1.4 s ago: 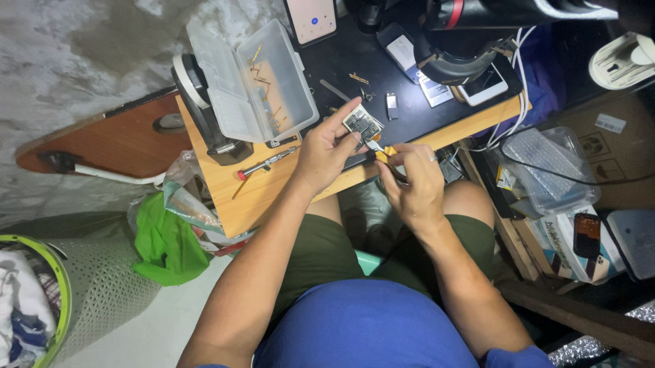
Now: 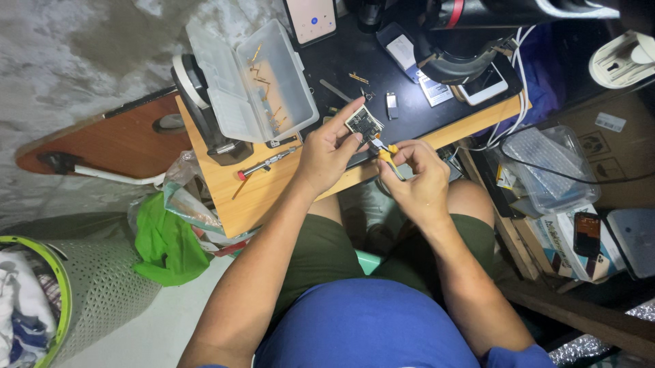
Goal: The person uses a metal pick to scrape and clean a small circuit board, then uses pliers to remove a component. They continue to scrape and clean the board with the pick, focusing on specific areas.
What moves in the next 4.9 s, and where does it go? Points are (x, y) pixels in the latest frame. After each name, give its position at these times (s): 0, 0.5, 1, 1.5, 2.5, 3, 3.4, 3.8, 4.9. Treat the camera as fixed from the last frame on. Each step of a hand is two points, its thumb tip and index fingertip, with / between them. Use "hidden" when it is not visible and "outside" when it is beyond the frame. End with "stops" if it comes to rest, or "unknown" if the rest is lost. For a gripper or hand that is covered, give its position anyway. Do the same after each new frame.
right hand: (382, 162)/(400, 162) (381, 162)/(397, 153) (383, 159)/(392, 143) (383, 167)/(398, 168) (380, 160)/(389, 155) (387, 158)/(404, 156) stops

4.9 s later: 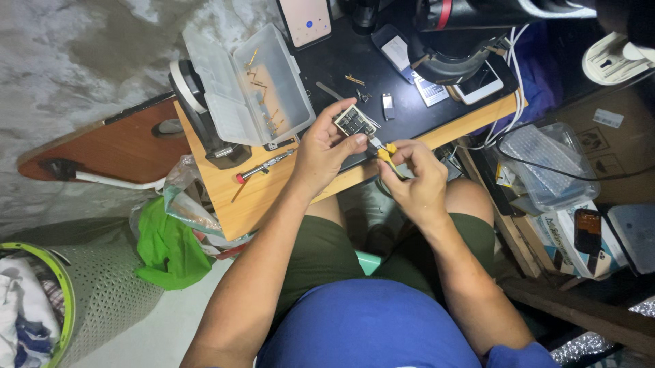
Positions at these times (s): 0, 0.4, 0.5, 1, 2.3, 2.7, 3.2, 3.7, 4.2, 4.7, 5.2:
small white-backed circuit module with green tab: (355, 124) (351, 126) (351, 126) (352, 128) (361, 129) (361, 128) (364, 128) (361, 128) (366, 135) (363, 136) (360, 136)
yellow-handled cutting pliers: (385, 151) (379, 158) (379, 157) (378, 158) (382, 154) (384, 154) (390, 155) (403, 151) (404, 142) (401, 143) (396, 145)
left hand: (362, 137)/(354, 100) (362, 137)/(352, 104) (360, 135)/(351, 105) (358, 134)/(355, 104) (356, 137)/(359, 103) (354, 140)/(360, 100) (360, 142)/(361, 101) (359, 139)/(359, 101) (370, 147)/(370, 111) stops
right hand: (381, 162)/(397, 159) (376, 169)/(391, 166) (377, 167)/(392, 164) (376, 168)/(392, 166) (378, 163)/(393, 159) (384, 164)/(400, 160) (387, 163)/(401, 159) (397, 159)/(405, 136) (379, 147)/(383, 141) (387, 141)/(382, 143) (381, 142)/(380, 143)

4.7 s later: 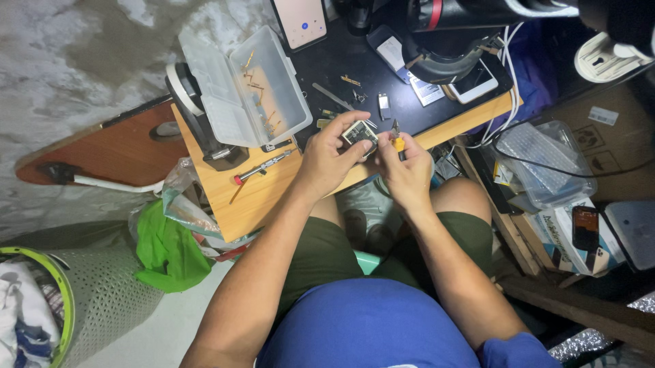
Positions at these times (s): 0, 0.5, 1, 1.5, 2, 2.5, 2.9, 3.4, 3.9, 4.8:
small white-backed circuit module with green tab: (360, 136) (357, 136) (365, 128) (359, 129) (357, 126) (350, 142) (354, 146) (350, 146) (350, 146) (364, 142)
yellow-handled cutting pliers: (398, 143) (393, 145) (396, 149) (402, 147) (405, 140) (409, 136) (413, 137) (396, 144) (395, 146) (393, 140)
left hand: (368, 145)/(368, 115) (368, 147)/(368, 115) (368, 144)/(351, 104) (355, 137)/(359, 107) (352, 134)/(348, 100) (367, 147)/(344, 135) (373, 151)/(376, 141) (369, 148)/(372, 141) (367, 147)/(369, 143) (359, 168)/(361, 153)
right hand: (384, 140)/(378, 143) (378, 142)/(377, 143) (378, 145)/(384, 140) (392, 147)/(405, 144) (385, 145)/(386, 138) (383, 142)/(391, 132) (386, 140)/(396, 129) (381, 146)/(377, 141) stops

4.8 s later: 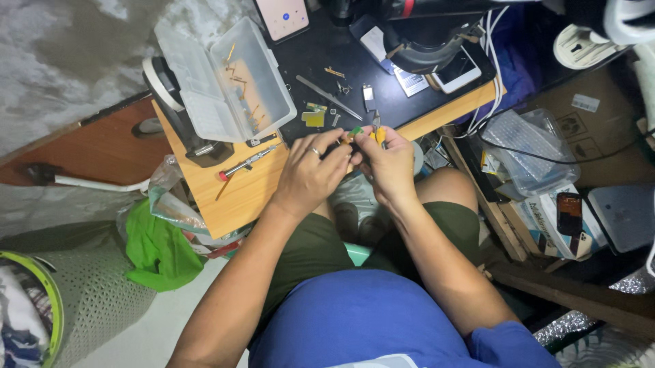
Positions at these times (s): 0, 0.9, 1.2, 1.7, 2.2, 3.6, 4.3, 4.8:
yellow-handled cutting pliers: (379, 133) (303, 89) (312, 48) (310, 39) stops
flat metal pick: (329, 97) (329, 97) (329, 97) (322, 92) (355, 94) (394, 146) (389, 151) (388, 149)
left hand: (346, 161)/(347, 146) (348, 155)/(346, 143) (347, 158)/(345, 142) (344, 156)/(344, 142) (342, 156)/(337, 144) (339, 156)/(337, 143) (344, 153)/(348, 133) (343, 151)/(347, 131)
right hand: (361, 136)/(362, 134) (328, 100)/(336, 82) (333, 60)/(334, 45) (343, 94)/(345, 84) (371, 128)/(372, 115) (368, 142)/(369, 141) (376, 145)/(378, 138) (374, 142)/(375, 134)

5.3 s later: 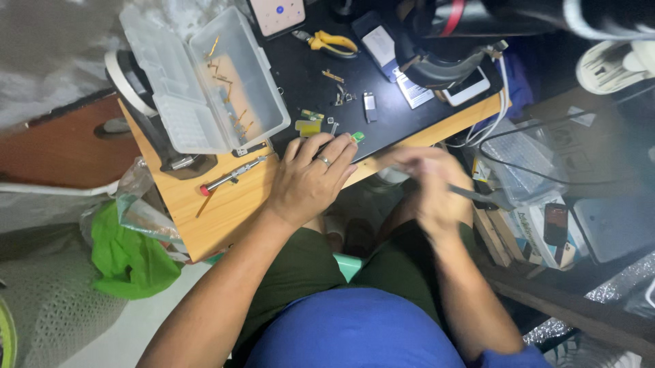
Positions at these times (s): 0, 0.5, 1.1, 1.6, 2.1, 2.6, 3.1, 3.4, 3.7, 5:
small white-backed circuit module with green tab: (357, 136) (357, 135) (360, 134) (357, 134) (353, 138) (353, 137) (353, 136) (354, 138) (354, 139) (353, 152)
flat metal pick: (455, 190) hidden hidden (486, 168) (458, 144) (427, 119) (427, 134) (448, 160) (482, 188) (403, 178)
gooseneck lamp with round head: hidden hidden (622, 234) (414, 111) (404, 83) (390, 59) (395, 69) (405, 91) (406, 98) (406, 98)
left hand: (352, 167)/(354, 144) (348, 160)/(354, 143) (349, 159)/(355, 142) (350, 158)/(355, 141) (346, 160)/(350, 143) (346, 158)/(349, 143) (347, 157)/(350, 144) (346, 161)/(350, 144) (346, 162)/(350, 145) (346, 170)/(349, 157)
right hand: (429, 158)/(408, 158) outside (585, 128)/(599, 126) (491, 109)/(493, 101) (423, 116)/(433, 82) (418, 82)/(434, 61) (437, 79)/(426, 58) (444, 109)/(465, 89) (450, 194)/(466, 164) (377, 165)/(381, 160)

